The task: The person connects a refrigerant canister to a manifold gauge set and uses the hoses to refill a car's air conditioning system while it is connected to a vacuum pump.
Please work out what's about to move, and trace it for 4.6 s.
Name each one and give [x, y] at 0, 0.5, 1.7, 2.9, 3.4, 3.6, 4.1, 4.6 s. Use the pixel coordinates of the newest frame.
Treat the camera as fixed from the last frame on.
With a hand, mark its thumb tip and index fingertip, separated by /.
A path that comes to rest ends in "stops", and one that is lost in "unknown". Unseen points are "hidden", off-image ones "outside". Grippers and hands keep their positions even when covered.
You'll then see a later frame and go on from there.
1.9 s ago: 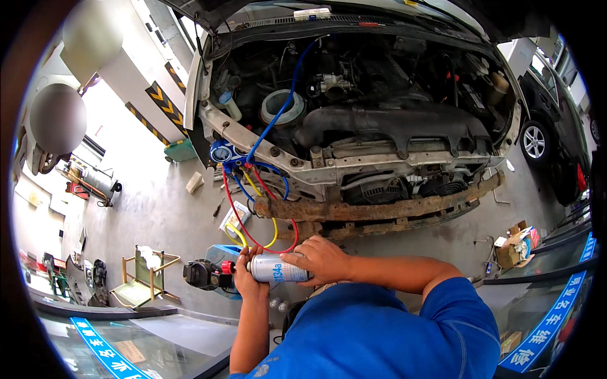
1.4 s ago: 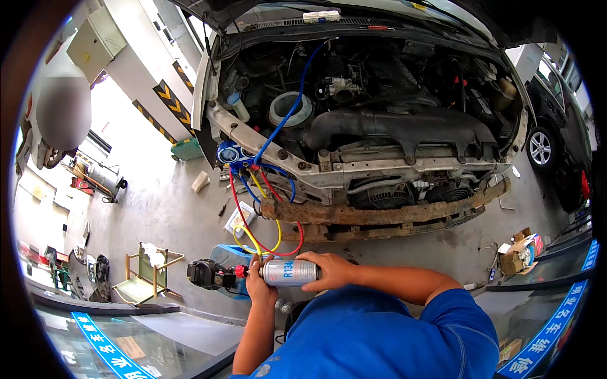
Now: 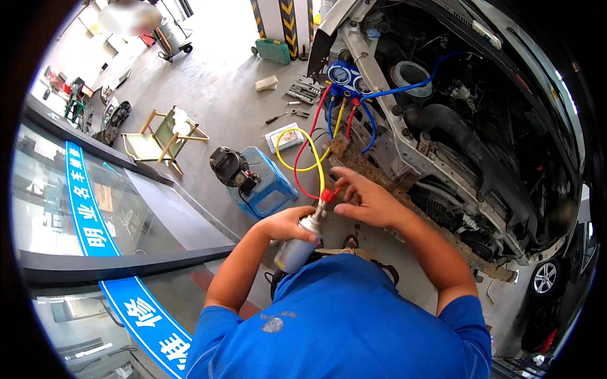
silver R134a refrigerant can: [297, 247] [252, 217] [228, 184] [230, 170] [228, 165] [255, 164] [239, 159] [240, 167]
can tap valve with red knob: [324, 201] [305, 222] [284, 219] [283, 196] [281, 195] [288, 215] [290, 187] [294, 185]
yellow charging hose: [289, 131] [274, 105] [286, 115] [296, 116] [317, 123] [326, 123] stops
left hand: [314, 240]/[321, 218] [274, 235]/[282, 200] [227, 194]/[252, 180] [235, 174]/[253, 164] [231, 171]/[259, 165] [249, 172]/[279, 171] [249, 164]/[265, 156] [258, 170]/[276, 162]
right hand: [338, 216]/[335, 182] [302, 218]/[310, 232] [284, 202]/[281, 223] [280, 206]/[295, 190] [282, 205]/[298, 189] [284, 205]/[286, 217] [292, 195]/[304, 190] [298, 187]/[307, 184]

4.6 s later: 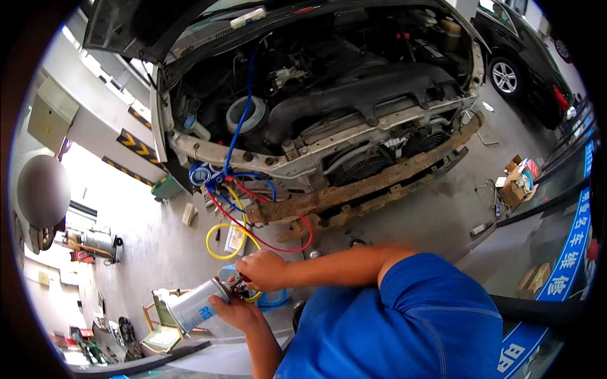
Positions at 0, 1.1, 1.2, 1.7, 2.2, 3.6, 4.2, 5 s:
silver R134a refrigerant can: [199, 305] [219, 309] [211, 301] [216, 300] [204, 301] [200, 305] [211, 311] [207, 306]
can tap valve with red knob: [241, 280] [280, 313] [263, 292] [270, 293] [247, 276] [260, 290] [253, 291] [242, 268]
yellow charging hose: [217, 226] [206, 219] [202, 220] [206, 223] [218, 237] [190, 247] [186, 265] [197, 270]
left hand: [208, 298]/[217, 280] [237, 337]/[239, 289] [232, 314]/[223, 282] [233, 316]/[228, 280] [215, 300]/[214, 278] [206, 312]/[218, 284] [215, 311]/[224, 290] [212, 304]/[217, 281]
right hand: [245, 279]/[247, 272] [287, 316]/[286, 312] [276, 309]/[276, 303] [282, 308]/[282, 302] [257, 285]/[257, 276] [249, 276]/[263, 294] [246, 283]/[258, 292] [242, 270]/[239, 270]

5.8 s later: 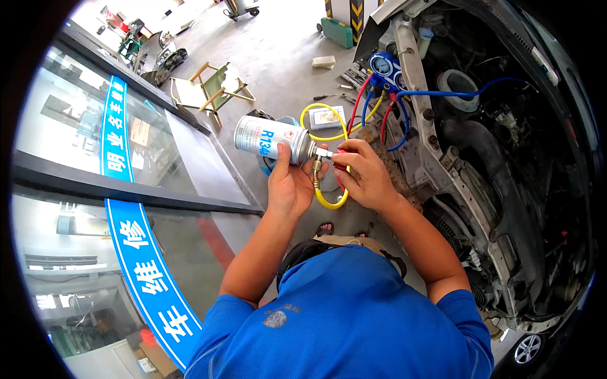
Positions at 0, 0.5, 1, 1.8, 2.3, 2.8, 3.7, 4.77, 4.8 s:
silver R134a refrigerant can: [272, 139] [279, 141] [282, 142] [307, 167] [308, 200] [312, 190] [287, 152] [272, 156] [269, 155]
can tap valve with red knob: [333, 156] [341, 159] [349, 162] [363, 142] [344, 154] [343, 157] [346, 131] [333, 152] [329, 151]
yellow charging hose: [318, 105] [329, 105] [333, 105] [336, 105] [330, 106] [324, 103] [326, 107] [327, 99] [324, 99]
left hand: [279, 144]/[303, 137] [285, 146]/[309, 139] [286, 147]/[313, 138] [252, 176]/[291, 163] [312, 214]/[317, 189] [316, 211]/[310, 181] [245, 156]/[281, 133] [255, 162]/[287, 140] [252, 159]/[285, 138]
right hand: [342, 157]/[341, 146] [346, 161]/[344, 153] [351, 169]/[356, 151] [351, 157]/[346, 170] [331, 173]/[327, 174] [330, 172]/[326, 172] [332, 151]/[325, 147] [321, 178]/[323, 154] [320, 177]/[322, 154]

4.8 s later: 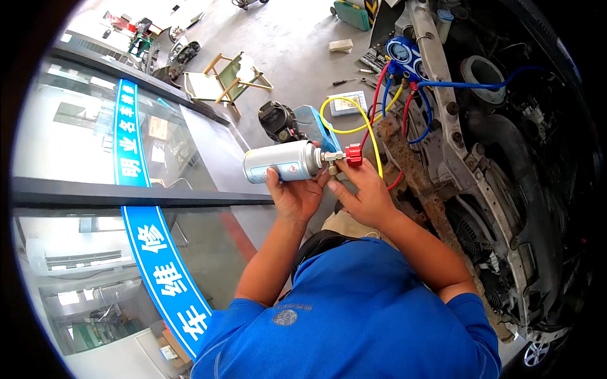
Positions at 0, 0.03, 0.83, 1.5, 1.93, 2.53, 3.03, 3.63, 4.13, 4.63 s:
silver R134a refrigerant can: [282, 162] [278, 161] [245, 107] [241, 100] [245, 102] [250, 112] [252, 118] [256, 118] [254, 119] [237, 134]
can tap valve with red knob: [346, 155] [342, 155] [295, 114] [289, 107] [288, 100] [271, 99] [281, 111] [286, 110] [288, 114] [271, 125]
yellow charging hose: [338, 98] [334, 97] [305, 69] [313, 67] [308, 65] [290, 61] [299, 70] [307, 69] [315, 72] [343, 78]
left hand: [263, 170]/[297, 143] [260, 167]/[295, 141] [232, 108]/[265, 97] [230, 100]/[259, 92] [231, 102]/[262, 93] [236, 117]/[262, 105] [243, 118]/[262, 111] [247, 117]/[267, 112] [246, 118]/[264, 114] [228, 133]/[247, 129]
right hand: [333, 184]/[335, 158] [333, 183]/[335, 158] [296, 119]/[298, 111] [293, 109]/[291, 110] [287, 105]/[291, 97] [270, 102]/[275, 94] [281, 114]/[286, 108] [288, 112]/[291, 105] [298, 109]/[301, 105] [407, 90]/[411, 95]

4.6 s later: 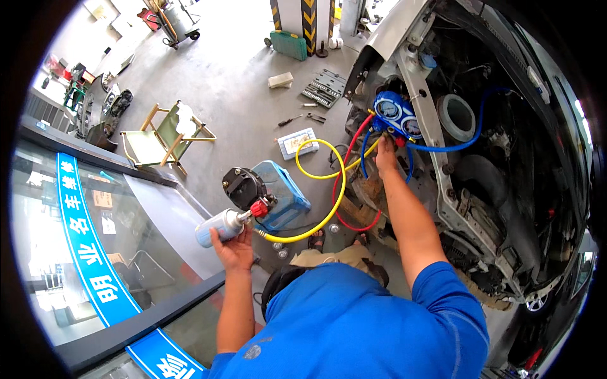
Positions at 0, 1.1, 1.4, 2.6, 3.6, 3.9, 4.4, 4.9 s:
silver R134a refrigerant can: [219, 228] [193, 240] [189, 237] [179, 242] stops
can tap valve with red knob: [254, 210] [219, 211] [218, 206] [208, 204] stops
left hand: [209, 231]/[226, 218] [183, 242]/[199, 228] [181, 237]/[198, 224] [172, 240]/[186, 226] [173, 242]/[186, 229] [173, 242]/[186, 231] [173, 242]/[182, 234] [173, 245]/[183, 235]
right hand: [380, 137]/[380, 138] [375, 139]/[368, 146] [379, 120]/[366, 126] [370, 118]/[366, 129] [370, 118]/[373, 128] [375, 119]/[365, 127] stops

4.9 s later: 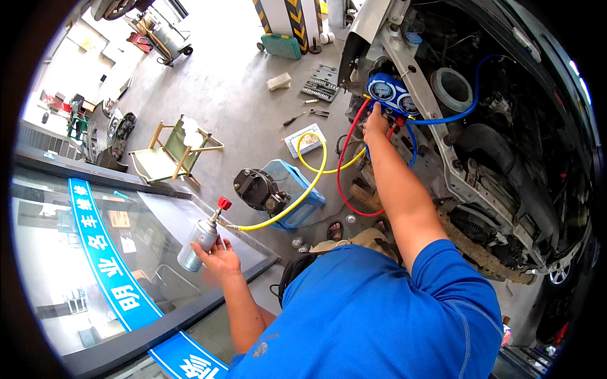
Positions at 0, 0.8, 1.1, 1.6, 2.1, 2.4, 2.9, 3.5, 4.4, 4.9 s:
silver R134a refrigerant can: [197, 245] [196, 243] [199, 240] [198, 250] [202, 254] [208, 258] [196, 232] [185, 225] [207, 216] [216, 218]
can tap valve with red knob: [222, 207] [221, 203] [223, 199] [222, 210] [228, 211] [238, 214] [231, 200] [220, 185] [241, 180] [251, 176]
yellow charging hose: [322, 140] [323, 138] [313, 139] [303, 153] [306, 155] [323, 159] [321, 160] [320, 150] [319, 143] [318, 148]
left hand: [190, 247]/[200, 238] [190, 242]/[199, 234] [192, 239]/[200, 233] [192, 250]/[198, 242] [197, 253]/[204, 245] [204, 257]/[208, 247] [197, 223]/[192, 227] [180, 220]/[190, 214] [197, 217]/[214, 208] [210, 224]/[223, 211]
right hand: [373, 103]/[366, 114] [346, 129]/[350, 140] [346, 225]/[352, 221] [378, 261]/[389, 250] [398, 272]/[407, 265] [399, 283]/[411, 276] [393, 279]/[404, 272] [383, 277]/[396, 268] [358, 254]/[364, 241] [271, 218]/[266, 204]

